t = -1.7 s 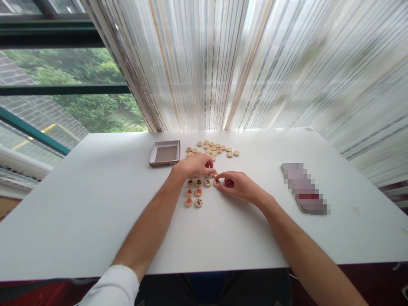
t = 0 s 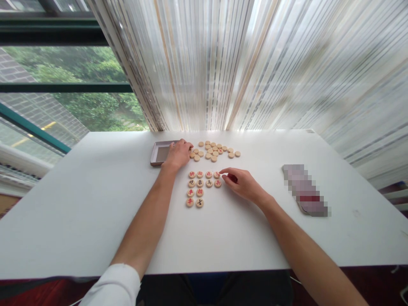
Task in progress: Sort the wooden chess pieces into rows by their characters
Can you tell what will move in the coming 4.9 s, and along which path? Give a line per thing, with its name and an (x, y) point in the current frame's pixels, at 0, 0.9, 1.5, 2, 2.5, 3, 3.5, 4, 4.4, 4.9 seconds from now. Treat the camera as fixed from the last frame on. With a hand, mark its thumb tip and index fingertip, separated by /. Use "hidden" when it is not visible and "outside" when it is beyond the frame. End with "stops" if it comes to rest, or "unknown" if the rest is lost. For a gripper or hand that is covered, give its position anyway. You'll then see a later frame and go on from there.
round wooden chess piece with black character: (191, 149) (228, 168) (228, 168) (227, 165) stops
left hand: (190, 150)/(193, 147) (232, 168)/(228, 167) (232, 168)/(226, 167) (227, 167)/(226, 165) (225, 168)/(226, 163) (224, 169)/(225, 163) (224, 170)/(226, 163) (224, 170)/(225, 170) (225, 170)/(223, 173) (225, 167)/(224, 168)
right hand: (225, 176)/(220, 176) (223, 175)/(230, 167) (225, 173)/(227, 168) (227, 171)/(226, 164) stops

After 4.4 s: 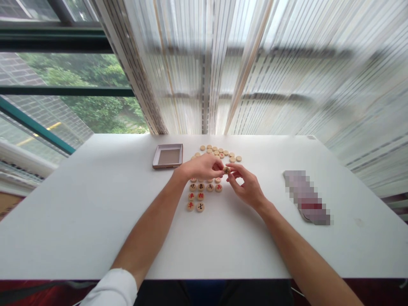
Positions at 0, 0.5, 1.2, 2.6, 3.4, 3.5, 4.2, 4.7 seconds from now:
round wooden chess piece with black character: (227, 170) (227, 170) (211, 156) stops
left hand: (226, 175)/(224, 178) (226, 172)/(225, 173) (212, 158)/(211, 153) stops
right hand: (229, 175)/(226, 166) (228, 174)/(225, 167) (213, 156)/(209, 151) (213, 157)/(213, 157) (215, 158)/(211, 153) stops

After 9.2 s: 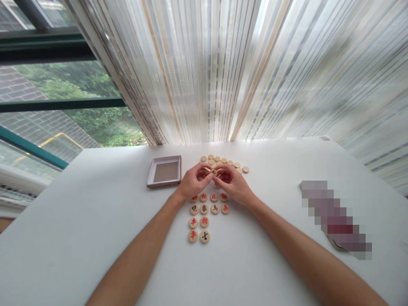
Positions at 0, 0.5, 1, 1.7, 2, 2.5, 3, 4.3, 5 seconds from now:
round wooden chess piece with black character: (214, 173) (213, 173) (213, 174) (214, 172) (214, 174) (215, 173) (215, 174) (217, 190) (217, 222)
right hand: (214, 178)/(214, 170) (213, 180)/(213, 173) (213, 179)/(213, 171) (215, 174)/(215, 171) (215, 175)/(216, 174) (216, 173)/(216, 175) (216, 173)/(215, 172) (219, 193)/(217, 190) (219, 220)/(217, 222)

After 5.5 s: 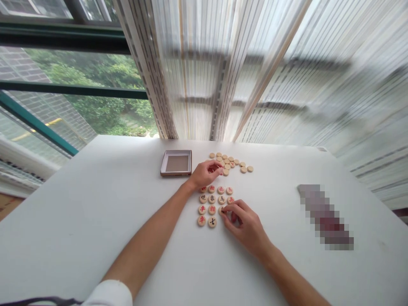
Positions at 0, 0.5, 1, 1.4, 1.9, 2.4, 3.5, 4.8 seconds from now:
round wooden chess piece with red character: (232, 165) (232, 165) (232, 165) (232, 165) (237, 174) (237, 178) (230, 191) (230, 190)
left hand: (223, 169)/(224, 168) (223, 169)/(224, 169) (223, 168)/(224, 168) (209, 159)/(214, 162) (204, 158)/(210, 166) (203, 160)/(206, 172) (230, 191)/(227, 186) (232, 195)/(228, 187)
right hand: (225, 214)/(223, 213) (224, 215)/(224, 216) (233, 205)/(229, 204) (248, 167)/(243, 163) (239, 176)/(238, 174) (237, 179)/(233, 178) (228, 196)/(229, 187) (234, 195)/(231, 188)

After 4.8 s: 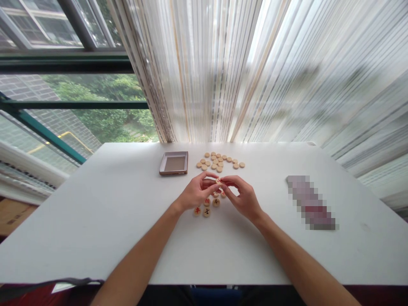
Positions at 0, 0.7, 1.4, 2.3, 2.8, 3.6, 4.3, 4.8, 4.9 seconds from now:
left hand: (221, 186)/(219, 180) (220, 186)/(219, 180) (220, 186)/(219, 179) (222, 189)/(221, 178) (221, 193)/(223, 184) (222, 196)/(223, 190) (223, 195)/(221, 186) (221, 189)/(221, 183) (221, 188)/(221, 182)

